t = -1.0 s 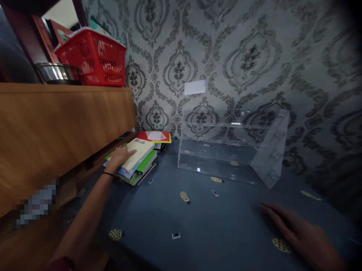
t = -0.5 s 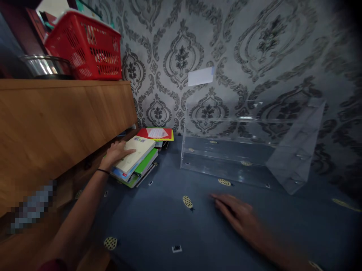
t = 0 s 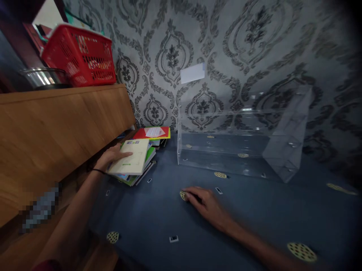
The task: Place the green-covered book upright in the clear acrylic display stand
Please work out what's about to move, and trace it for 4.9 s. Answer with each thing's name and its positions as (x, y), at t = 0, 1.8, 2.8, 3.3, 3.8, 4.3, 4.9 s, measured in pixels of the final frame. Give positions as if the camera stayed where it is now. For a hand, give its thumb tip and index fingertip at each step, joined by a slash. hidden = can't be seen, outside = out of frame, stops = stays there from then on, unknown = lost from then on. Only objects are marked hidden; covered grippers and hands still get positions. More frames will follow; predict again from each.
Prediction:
cream and green illustrated book: (131, 157) (178, 210) (178, 219) (179, 219) (181, 218) (179, 227) (171, 232)
left hand: (132, 154)/(123, 146) (186, 159)/(183, 151) (174, 180)/(175, 173) (172, 181)/(175, 176) (178, 256)/(182, 216) outside/(181, 249) (147, 260)/(173, 252)
right hand: (185, 193)/(179, 194) (288, 175)/(286, 172) (230, 209)/(229, 189) (182, 196)/(181, 181) (190, 196)/(187, 180) (189, 259)/(183, 219) outside/(179, 236)

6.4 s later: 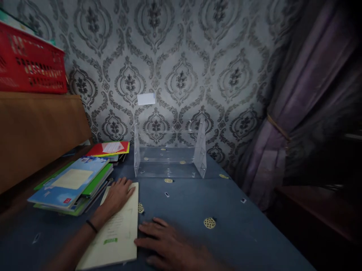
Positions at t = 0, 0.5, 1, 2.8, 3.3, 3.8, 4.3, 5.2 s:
cream and green illustrated book: (115, 224) (120, 220) (120, 220) (117, 222) (133, 228) (141, 219) (141, 222) (139, 219)
left hand: (133, 186)/(132, 185) (141, 167)/(137, 161) (140, 160)/(141, 159) (129, 187)/(129, 178) (119, 194)/(117, 190) (121, 200)/(123, 199) (120, 199)/(128, 193) (151, 256)/(153, 220)
right hand: (146, 263)/(133, 243) (203, 167)/(209, 165) (201, 162)/(197, 164) (195, 179)/(200, 172) outside/(119, 250) (119, 239)/(118, 213) (152, 206)/(156, 191) (153, 219)/(151, 202)

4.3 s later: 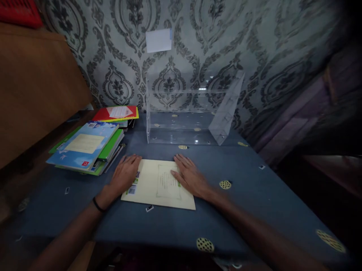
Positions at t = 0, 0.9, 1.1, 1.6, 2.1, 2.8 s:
cream and green illustrated book: (159, 183) (158, 181) (156, 182) (156, 183) (172, 174) (182, 155)
left hand: (136, 164)/(143, 158) (171, 208)/(171, 182) (171, 207)/(169, 182) (167, 201)/(166, 190) (163, 171)/(159, 177) (153, 129)/(161, 138)
right hand: (169, 170)/(171, 157) (171, 181)/(167, 166) (172, 203)/(167, 178) (185, 207)/(174, 191) (191, 177)/(185, 171) (193, 152)/(185, 150)

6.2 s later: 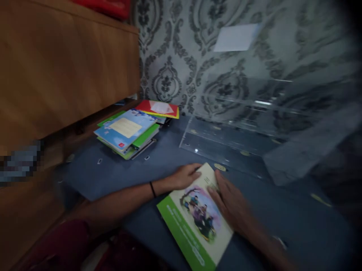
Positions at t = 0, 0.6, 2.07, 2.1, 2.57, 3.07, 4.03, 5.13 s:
cream and green illustrated book: (197, 212) (202, 206) (211, 198) (211, 197) (212, 193) (237, 191) (249, 182) (247, 180)
left hand: (201, 174)/(206, 168) (204, 170)/(198, 156) (190, 169)/(177, 163) (190, 169)/(177, 163) (193, 165)/(190, 161) (221, 130)/(222, 137) (234, 142)/(225, 147) (250, 144)/(231, 135)
right hand: (210, 188)/(213, 168) (216, 202)/(223, 178) (213, 226)/(215, 192) (217, 224)/(219, 192) (227, 215)/(228, 188) (285, 165)/(258, 151) (301, 176)/(255, 162) (300, 168)/(267, 148)

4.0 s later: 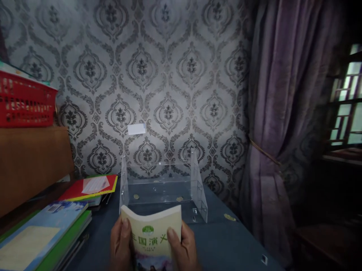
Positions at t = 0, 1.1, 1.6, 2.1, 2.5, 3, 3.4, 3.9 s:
cream and green illustrated book: (153, 252) (152, 250) (158, 238) (173, 160) (181, 126) (180, 129) (180, 134) (178, 141)
left hand: (132, 214)/(138, 217) (139, 213)/(139, 203) (140, 213)/(141, 204) (161, 153)/(162, 149) (168, 122)/(169, 119) (169, 123)/(167, 121) (169, 130)/(169, 128) (166, 137)/(167, 137)
right hand: (169, 227)/(157, 223) (170, 218)/(161, 204) (170, 210)/(165, 217) (185, 149)/(184, 150) (192, 116)/(193, 115) (190, 118)/(190, 117) (190, 125)/(190, 124) (188, 134)/(190, 136)

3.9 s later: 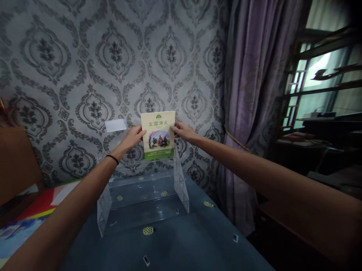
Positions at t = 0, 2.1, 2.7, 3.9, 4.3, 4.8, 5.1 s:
right hand: (168, 128)/(171, 130) (170, 141)/(169, 139) (170, 140)/(169, 140) stops

